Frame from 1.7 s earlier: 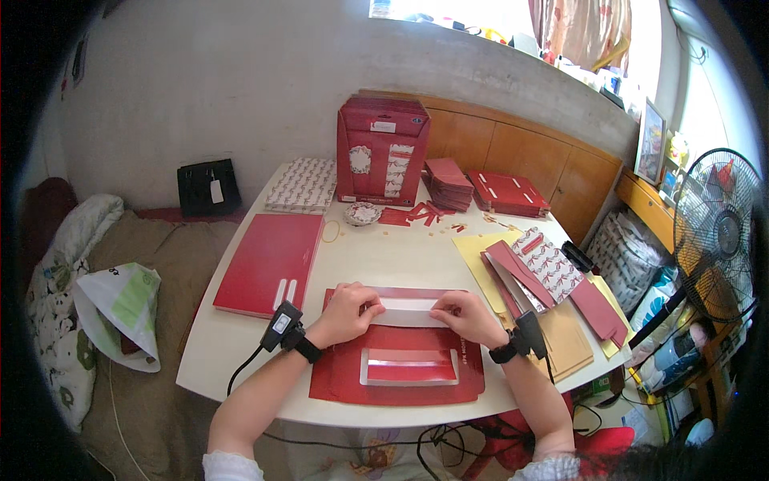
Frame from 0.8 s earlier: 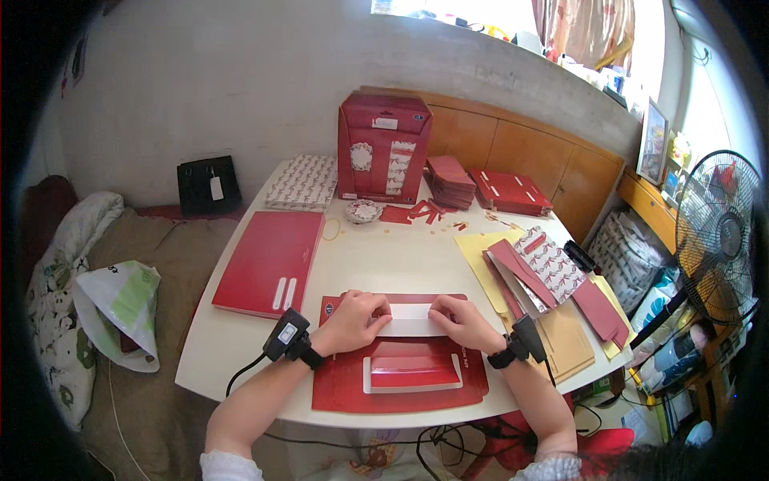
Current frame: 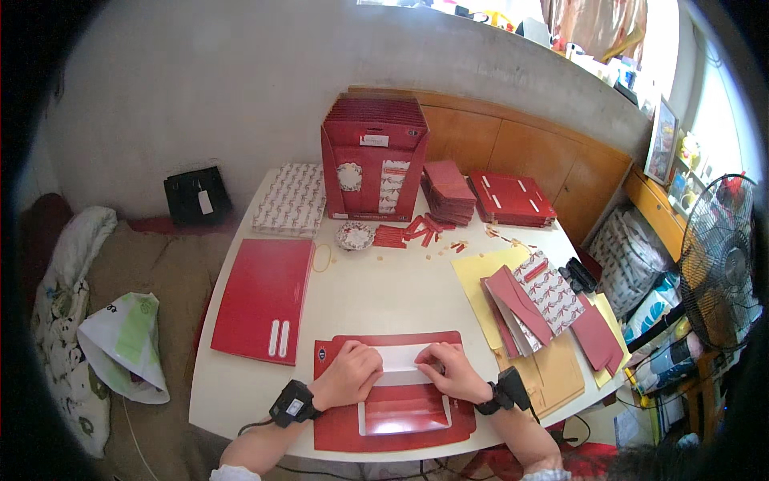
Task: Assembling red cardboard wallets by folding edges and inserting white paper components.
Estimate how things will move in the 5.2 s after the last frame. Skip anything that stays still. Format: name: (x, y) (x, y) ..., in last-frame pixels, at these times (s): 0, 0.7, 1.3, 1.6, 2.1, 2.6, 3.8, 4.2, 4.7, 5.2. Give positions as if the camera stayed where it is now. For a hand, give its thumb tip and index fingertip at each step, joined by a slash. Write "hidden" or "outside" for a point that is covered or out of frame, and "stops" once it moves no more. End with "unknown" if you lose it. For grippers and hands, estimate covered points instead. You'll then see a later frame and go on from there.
red cardboard money wallet display card: (395, 392) (395, 389) (395, 386) (394, 388) (396, 386) (394, 382) (392, 365) (394, 368) (392, 357) (394, 358)
left hand: (379, 374)/(376, 369) (380, 364)/(378, 362) (382, 361)/(378, 360) (381, 363)/(379, 360) (381, 356)/(374, 355) (381, 355)/(374, 353) (396, 392)/(403, 340) (394, 402)/(402, 343) (384, 389)/(389, 337) (391, 369)/(368, 317)
right hand: (419, 368)/(421, 363) (421, 358)/(423, 352) (420, 353)/(418, 347) (420, 358)/(420, 352) (421, 356)/(422, 351) (422, 357)/(424, 353) (427, 336)/(433, 334) (430, 330)/(434, 325) (429, 346)/(437, 333) (428, 352)/(441, 335)

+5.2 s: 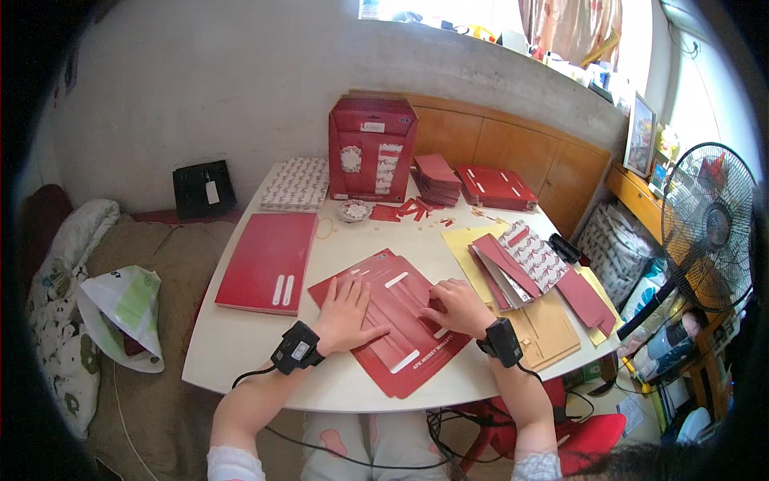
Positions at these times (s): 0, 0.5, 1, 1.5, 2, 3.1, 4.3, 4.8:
red cardboard money wallet display card: (390, 320) (387, 322) (380, 325) (382, 324) (383, 323) (392, 341) (403, 259) (394, 272)
left hand: (388, 330)/(366, 282) (363, 306)/(344, 284) (371, 311)/(349, 274) (355, 295)/(332, 279) (349, 297)/(331, 287) (367, 301)/(362, 283) (415, 266)/(427, 253) (407, 300)/(419, 288)
right hand: (423, 313)/(434, 298) (421, 316)/(426, 302) (417, 323)/(419, 307) (419, 315)/(425, 290) (422, 309)/(430, 288) (409, 309)/(412, 285) (441, 267)/(444, 253) (420, 294)/(417, 278)

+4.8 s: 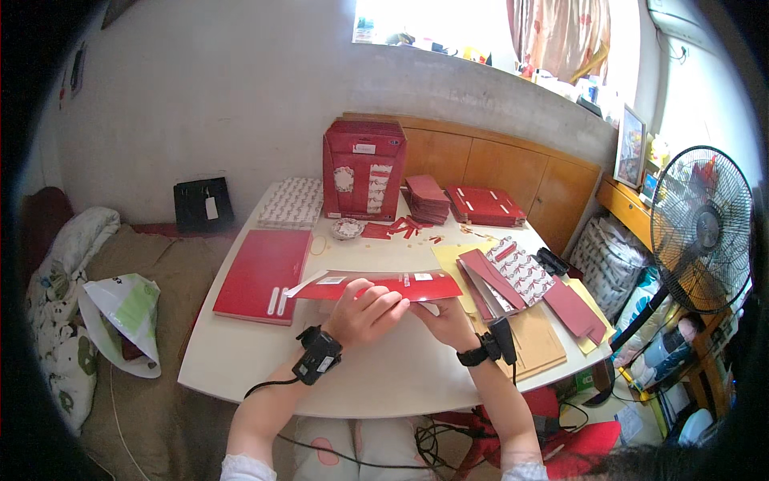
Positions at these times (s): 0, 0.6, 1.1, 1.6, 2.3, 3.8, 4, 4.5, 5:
left hand: (394, 312)/(405, 301) (391, 312)/(401, 299) (393, 313)/(405, 297) (392, 314)/(405, 297) (393, 316)/(403, 300) (380, 299)/(385, 279) (363, 288)/(370, 270) (343, 255)/(315, 239) (344, 260)/(336, 259)
right hand: (407, 307)/(404, 292) (411, 314)/(408, 297) (411, 312)/(409, 295) (412, 314)/(410, 297) (413, 317)/(412, 303) (430, 296)/(425, 290) (440, 289)/(437, 284) (458, 277)/(459, 273) (462, 275)/(464, 270)

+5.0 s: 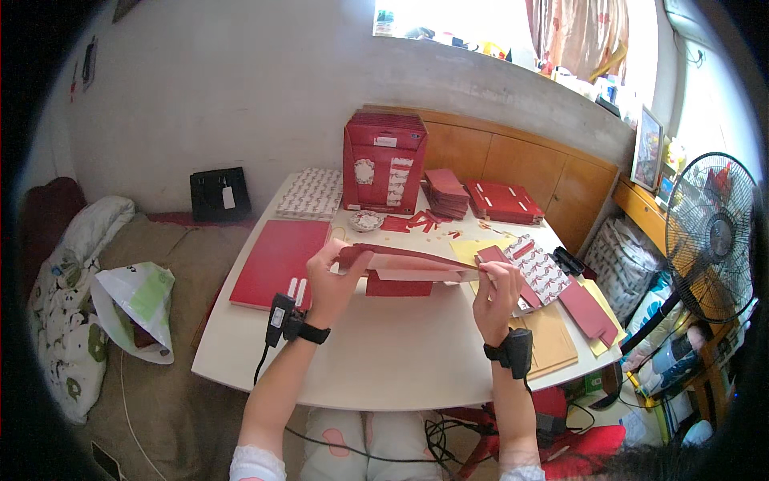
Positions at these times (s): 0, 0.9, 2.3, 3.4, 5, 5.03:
red cardboard money wallet display card: (406, 266) (397, 284) (418, 274) (418, 277) (416, 269) (417, 269)
left hand: (364, 252)/(355, 251) (385, 289)/(394, 283) (402, 302)/(409, 293) (405, 296)/(400, 290) (398, 288)/(394, 285) (396, 286)/(392, 284)
right hand: (481, 271)/(483, 266) (420, 284)/(415, 270) (414, 293)/(413, 281) (414, 289)/(418, 278) (423, 285)/(423, 268) (426, 283)/(428, 265)

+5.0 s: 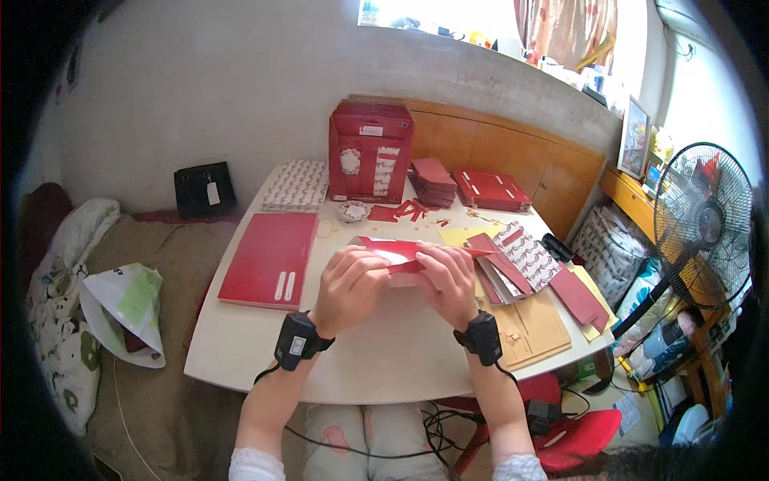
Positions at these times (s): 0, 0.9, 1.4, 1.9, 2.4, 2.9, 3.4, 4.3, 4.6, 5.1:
left hand: (387, 276)/(384, 274) (385, 274)/(390, 262) (379, 268)/(383, 253) (392, 280)/(400, 264) (392, 288)/(398, 271) (392, 284)/(398, 270) (393, 284)/(399, 274) (383, 279)/(386, 269) (382, 280)/(388, 271) (388, 278)/(390, 276)
right hand: (418, 272)/(419, 253) (411, 272)/(416, 259) (422, 262)/(411, 262) (411, 275)/(398, 269) (403, 287)/(392, 283) (406, 283)/(393, 280) (407, 283)/(396, 285) (396, 295)/(396, 288) (421, 276)/(420, 262) (427, 273)/(424, 270)

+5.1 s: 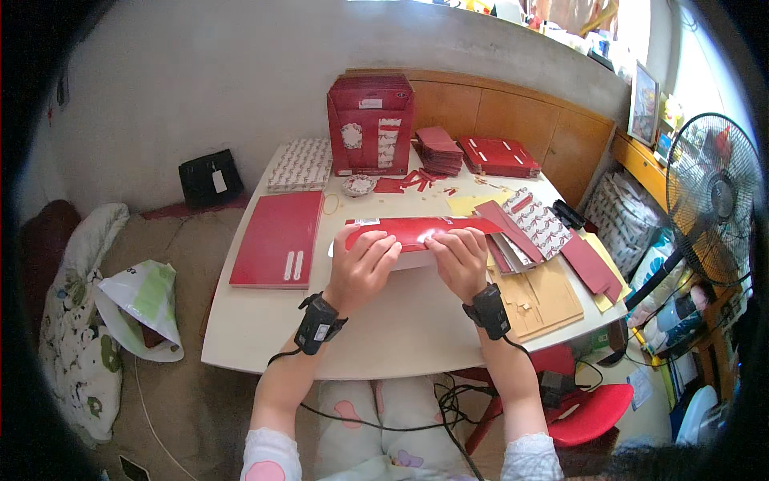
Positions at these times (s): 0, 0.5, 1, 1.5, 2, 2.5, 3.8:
left hand: (393, 251)/(395, 248) (384, 247)/(386, 243) (395, 258)/(399, 251) (396, 258)/(399, 253) (397, 257)/(397, 255) (386, 249)/(385, 248) (353, 225)/(351, 227)
right hand: (432, 244)/(429, 241) (432, 244)/(428, 237) (427, 258)/(418, 248) (424, 261)/(420, 252) (427, 258)/(421, 251) (435, 243)/(434, 234) (461, 227)/(466, 216)

